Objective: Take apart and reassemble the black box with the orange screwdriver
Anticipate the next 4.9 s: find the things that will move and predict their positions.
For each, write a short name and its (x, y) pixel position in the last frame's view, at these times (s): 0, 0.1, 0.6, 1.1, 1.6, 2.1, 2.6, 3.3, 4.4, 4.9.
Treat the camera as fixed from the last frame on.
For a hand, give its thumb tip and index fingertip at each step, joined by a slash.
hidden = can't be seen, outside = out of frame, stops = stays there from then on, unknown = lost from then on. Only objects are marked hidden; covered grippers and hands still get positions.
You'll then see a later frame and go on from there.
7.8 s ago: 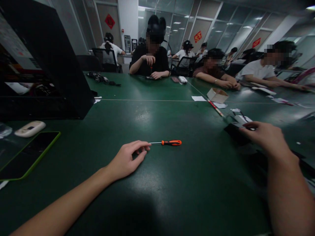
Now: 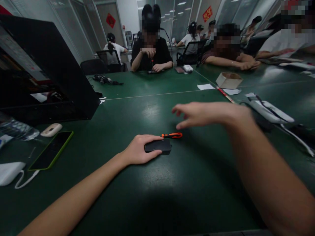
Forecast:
orange and black screwdriver: (168, 136) (167, 136) (179, 116) (169, 120) (168, 123) (165, 122) (161, 122) (152, 132) (174, 135) (182, 136)
black box with green circuit board: (158, 149) (157, 150) (157, 149) (157, 148) (157, 149) (157, 149) (157, 148) (157, 149) (150, 149) (151, 149)
flat black box lid: (158, 145) (157, 145) (157, 144) (157, 144) (157, 145) (157, 144) (157, 145) (157, 145) (150, 144) (151, 145)
left hand: (161, 153)/(164, 139) (160, 152)/(163, 138) (160, 152)/(163, 138) (160, 152)/(162, 138) (160, 152)/(163, 138) (160, 152)/(162, 139) (160, 152)/(162, 139) (160, 153)/(160, 142) (154, 151)/(155, 141) (156, 150)/(156, 141)
right hand: (177, 129)/(173, 119) (175, 139)/(171, 129) (174, 114)/(179, 113) (164, 119)/(168, 116) (170, 126)/(168, 129) (167, 125)/(157, 122) (163, 122)/(158, 122) (156, 133)/(148, 137) unknown

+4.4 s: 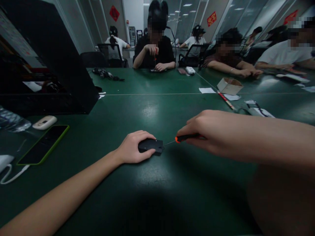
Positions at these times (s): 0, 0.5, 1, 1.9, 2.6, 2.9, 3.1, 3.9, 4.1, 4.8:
orange and black screwdriver: (179, 137) (186, 138) (186, 137) (175, 139) (166, 136) (164, 137) (165, 136) (162, 135) stops
flat black box lid: (151, 144) (151, 144) (151, 144) (152, 143) (152, 143) (151, 143) (150, 143) (148, 144) (147, 140) (136, 123)
left hand: (154, 151)/(156, 141) (156, 150)/(156, 141) (156, 150)/(157, 141) (157, 150)/(157, 139) (156, 150)/(156, 138) (155, 150)/(157, 137) (153, 151)/(154, 135) (149, 151)/(149, 139) (148, 146)/(146, 135) (131, 119)/(138, 129)

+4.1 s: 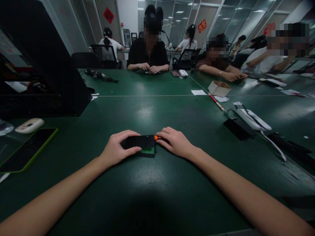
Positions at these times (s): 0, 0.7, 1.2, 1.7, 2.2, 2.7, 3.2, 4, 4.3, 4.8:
black box with green circuit board: (144, 151) (144, 151) (144, 151) (144, 151) (144, 151) (144, 151) (141, 150) (141, 151) (139, 150) (181, 155)
flat black box lid: (141, 142) (129, 125) (133, 129) (135, 129) (136, 130) (137, 132) (138, 133) (142, 137) (140, 133) (136, 132)
left hand: (141, 148)/(140, 137) (124, 121)/(132, 131) (130, 126)/(132, 128) (132, 129)/(133, 126) (132, 129)/(133, 126) (132, 130)/(134, 128) (135, 132)/(135, 130) (138, 140)/(141, 136) (135, 137)/(139, 132) (134, 135)/(135, 130)
right hand: (157, 141)/(155, 137) (159, 139)/(155, 135) (159, 139)/(154, 136) (159, 139)/(154, 136) (159, 139)/(154, 136) (159, 139)/(154, 136) (150, 153)/(149, 145) (149, 138)/(151, 142) (143, 149)/(143, 141) (183, 162)/(181, 142)

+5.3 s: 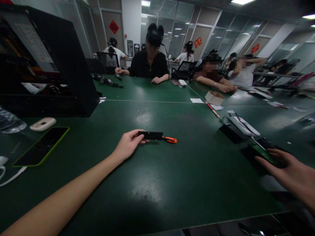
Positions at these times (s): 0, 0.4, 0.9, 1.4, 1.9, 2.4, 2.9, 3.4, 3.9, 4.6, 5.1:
black box with green circuit board: (266, 156) (252, 155) stops
flat black box lid: (151, 136) (158, 143) (164, 161) (262, 146) (253, 151) (253, 149) (253, 148) (252, 149) (251, 149) (255, 149) (252, 150)
left hand: (145, 136)/(147, 132) (150, 142)/(149, 141) (161, 162)/(164, 162) (157, 153)/(160, 155) stops
right hand: (256, 158)/(263, 153) (232, 155)/(235, 144) (176, 173)/(166, 162) (269, 154)/(261, 146) (254, 152)/(250, 146) (254, 151)/(248, 147) (247, 139)/(244, 141) (245, 134)/(247, 143) (247, 132)/(247, 143) (264, 135)/(257, 142) (252, 147)/(243, 144)

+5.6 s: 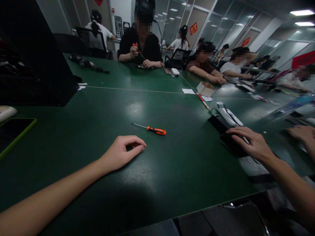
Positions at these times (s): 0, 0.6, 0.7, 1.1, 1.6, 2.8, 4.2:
black plastic box: (219, 125) (219, 125) (219, 125) (221, 124) (194, 128) (146, 150) (146, 151)
left hand: (144, 147)/(147, 149) (144, 147)/(146, 149) (144, 147)/(147, 149) (140, 142)/(142, 143) (140, 140)/(142, 140) (144, 158)/(150, 143) (150, 155)/(152, 145)
right hand: (232, 137)/(227, 134) (234, 137)/(230, 136) (235, 136)/(230, 136) (223, 122)/(230, 125) (192, 134)/(203, 134) (152, 153)/(150, 145) (158, 129)/(156, 127)

